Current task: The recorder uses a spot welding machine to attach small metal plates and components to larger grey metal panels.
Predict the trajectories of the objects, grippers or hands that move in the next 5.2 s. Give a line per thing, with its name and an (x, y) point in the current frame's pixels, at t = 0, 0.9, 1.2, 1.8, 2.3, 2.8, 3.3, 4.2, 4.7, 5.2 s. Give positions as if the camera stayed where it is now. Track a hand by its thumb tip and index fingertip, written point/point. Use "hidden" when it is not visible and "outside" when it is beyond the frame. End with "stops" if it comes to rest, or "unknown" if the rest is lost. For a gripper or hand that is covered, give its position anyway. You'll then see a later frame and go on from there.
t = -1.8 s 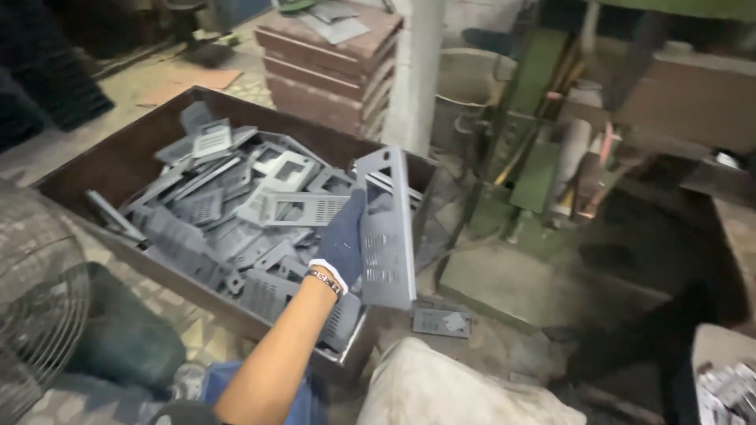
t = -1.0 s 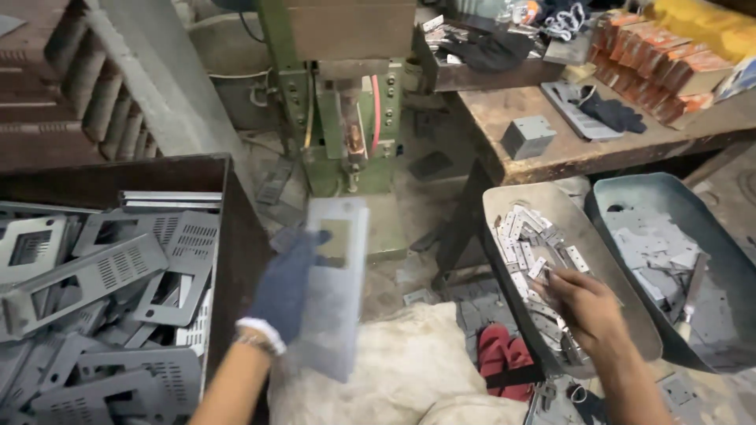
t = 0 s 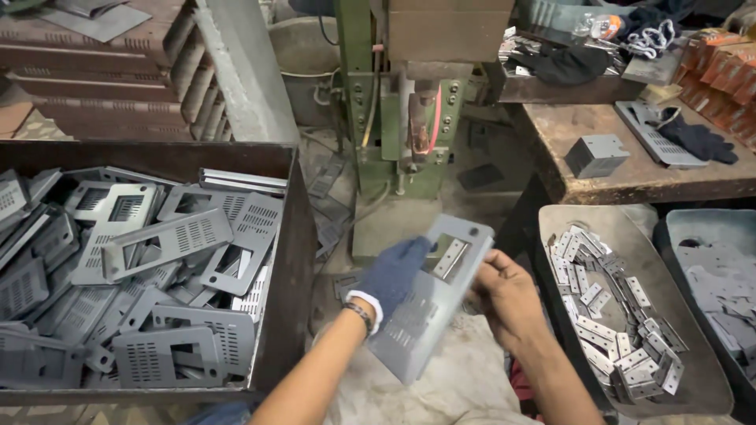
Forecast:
grey vented metal panel: (430, 297) (436, 233) (424, 203) (399, 193) (392, 181) (382, 152) (381, 110) (388, 114) (396, 112) (388, 108)
small metal hinge: (450, 259) (468, 237) (454, 226) (433, 222) (430, 210) (422, 171) (420, 119) stops
left hand: (420, 242)/(429, 247) (438, 235)/(436, 246) (417, 238)/(428, 236) (392, 221)/(397, 218) (391, 214)/(393, 209) (385, 180)/(389, 195) (384, 121)/(377, 120) (358, 125)/(358, 127) (369, 121)/(364, 120) (359, 115)/(358, 111)
right hand: (474, 259)/(471, 256) (489, 240)/(490, 245) (475, 242)/(474, 232) (475, 236)/(472, 231) (475, 222)/(470, 217) (472, 179)/(465, 180) (464, 119)/(459, 120) (466, 118)/(467, 123) (478, 123)/(479, 131) (468, 127)/(468, 132)

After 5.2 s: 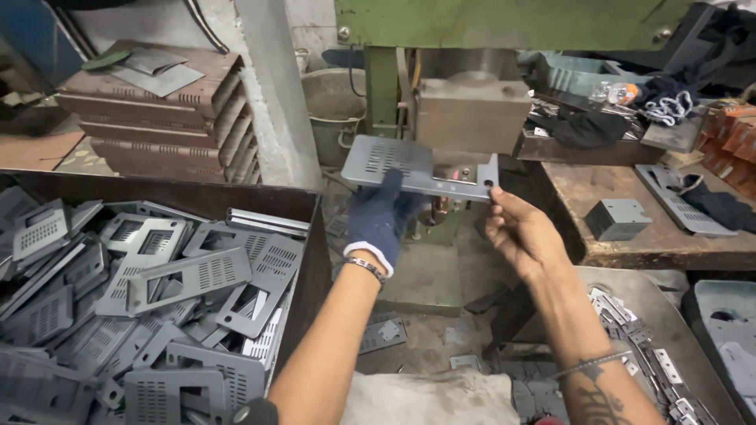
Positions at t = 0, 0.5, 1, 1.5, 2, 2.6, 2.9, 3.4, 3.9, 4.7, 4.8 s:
grey vented metal panel: (419, 169) (398, 170) (406, 177) (407, 177) (426, 307) (477, 301) (484, 299) (515, 289) (504, 279) (505, 265) (506, 264)
small metal hinge: (454, 181) (433, 181) (434, 185) (434, 189) (393, 332) (452, 328) (457, 321) (481, 291) (469, 287) (470, 271) (470, 270)
small square grey plate: (626, 210) (626, 210) (626, 210) (650, 215) (589, 226) (487, 341) (488, 332) (510, 318) (497, 312) (497, 295) (497, 294)
left hand: (392, 175)/(391, 170) (370, 175)/(373, 172) (377, 185)/(382, 178) (380, 190)/(379, 180) (399, 266)/(408, 264) (450, 263)/(459, 264) (459, 268)/(468, 272) (469, 310)/(481, 299) (460, 307)/(469, 294) (458, 293)/(463, 280) (458, 291)/(463, 278)
right hand: (496, 191)/(497, 195) (473, 184)/(469, 189) (624, 215)/(658, 214) (624, 225)/(675, 217) (586, 262)/(615, 205) (498, 372)/(495, 314) (517, 354)/(516, 303) (538, 302)/(533, 291) (526, 295)/(528, 287) (525, 282)/(526, 276) (526, 281)/(526, 276)

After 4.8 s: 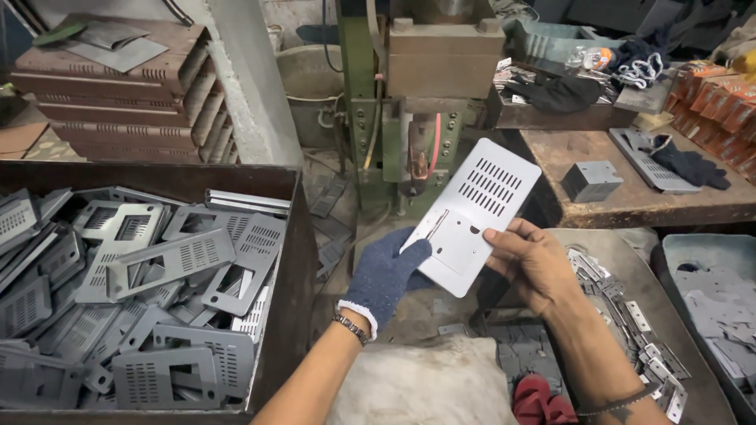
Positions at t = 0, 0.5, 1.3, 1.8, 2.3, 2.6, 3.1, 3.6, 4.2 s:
grey vented metal panel: (470, 217) (467, 213) (437, 144) (430, 152) (440, 142) (439, 146) (438, 142) (445, 135) (445, 140)
small metal hinge: (437, 226) (434, 222) (407, 144) (408, 143) (409, 142) (409, 144) (407, 145) (411, 140) hidden
small square grey plate: (458, 241) (455, 237) (430, 156) (425, 162) (434, 154) (432, 157) (431, 153) (436, 147) (439, 150)
left hand: (424, 244)/(430, 234) (421, 239)/(427, 229) (401, 161)/(406, 158) (395, 166)/(396, 161) (403, 157)/(404, 152) (402, 155)/(404, 152) (393, 164)/(397, 163) (398, 159)/(403, 153) (402, 156)/(406, 152)
right hand: (490, 233)/(490, 228) (488, 230)/(489, 225) (460, 142)/(460, 140) (458, 141)/(451, 140) (463, 137)/(461, 134) (462, 136)/(461, 132) (461, 138)/(458, 137) (469, 133)/(468, 130) (473, 135)/(472, 131)

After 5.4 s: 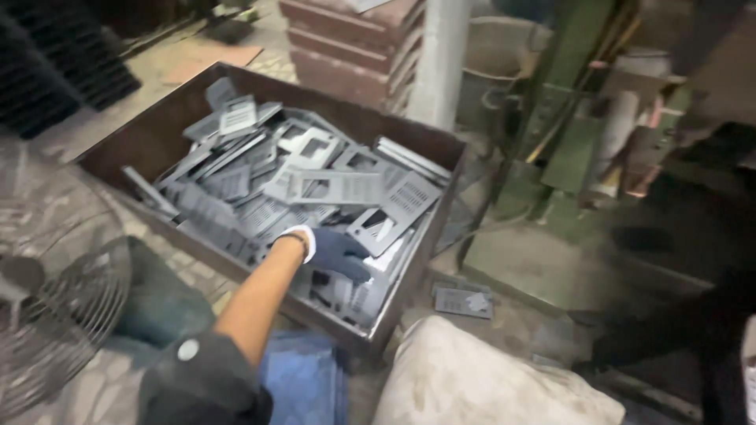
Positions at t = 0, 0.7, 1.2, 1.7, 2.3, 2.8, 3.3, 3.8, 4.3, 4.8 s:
grey vented metal panel: hidden (331, 155) (548, 236) (613, 247) (613, 231) (627, 224) (632, 225) (630, 179) (655, 149) (676, 139)
small metal hinge: hidden hidden outside (608, 292) (624, 269) (631, 269) (632, 268) (633, 218) (653, 179) (675, 161)
left hand: (362, 276)/(365, 252) (329, 162)/(332, 147) (519, 249)/(528, 222) (583, 278)/(590, 256) (582, 248)/(590, 230) (592, 244)/(603, 231) (590, 243)/(605, 227) (585, 197)/(591, 182) (608, 158)/(609, 150) (636, 137)/(643, 131)

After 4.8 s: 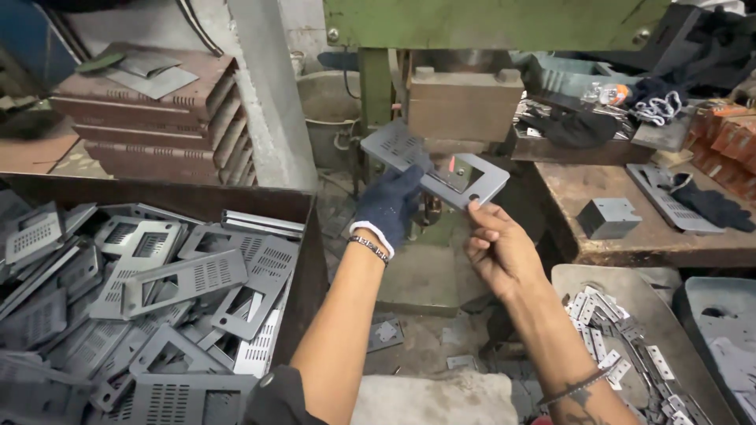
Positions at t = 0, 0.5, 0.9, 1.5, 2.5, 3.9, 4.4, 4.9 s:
grey vented metal panel: (435, 168) (435, 171) (441, 173) (449, 179) (437, 173) (372, 273) (472, 308) (470, 308)
small metal hinge: (446, 181) (447, 181) (448, 182) (456, 191) hidden (356, 305) (400, 316) (444, 327)
small square grey plate: (617, 210) (617, 210) (617, 210) (617, 210) (617, 210) (640, 212) (480, 346) (471, 349)
left hand: (416, 168)/(421, 162) (411, 173)/(409, 166) (407, 163)/(416, 162) (414, 165)/(420, 168) (403, 166)/(403, 154) (366, 275)/(381, 266) (448, 281)/(459, 278) (450, 278)/(464, 280)
right hand: (479, 202)/(485, 209) (475, 205)/(480, 207) (474, 209)/(483, 216) (480, 217)/(482, 219) (459, 202)/(469, 209) (620, 223)/(672, 210) (488, 367)/(501, 305) (503, 327)/(507, 304)

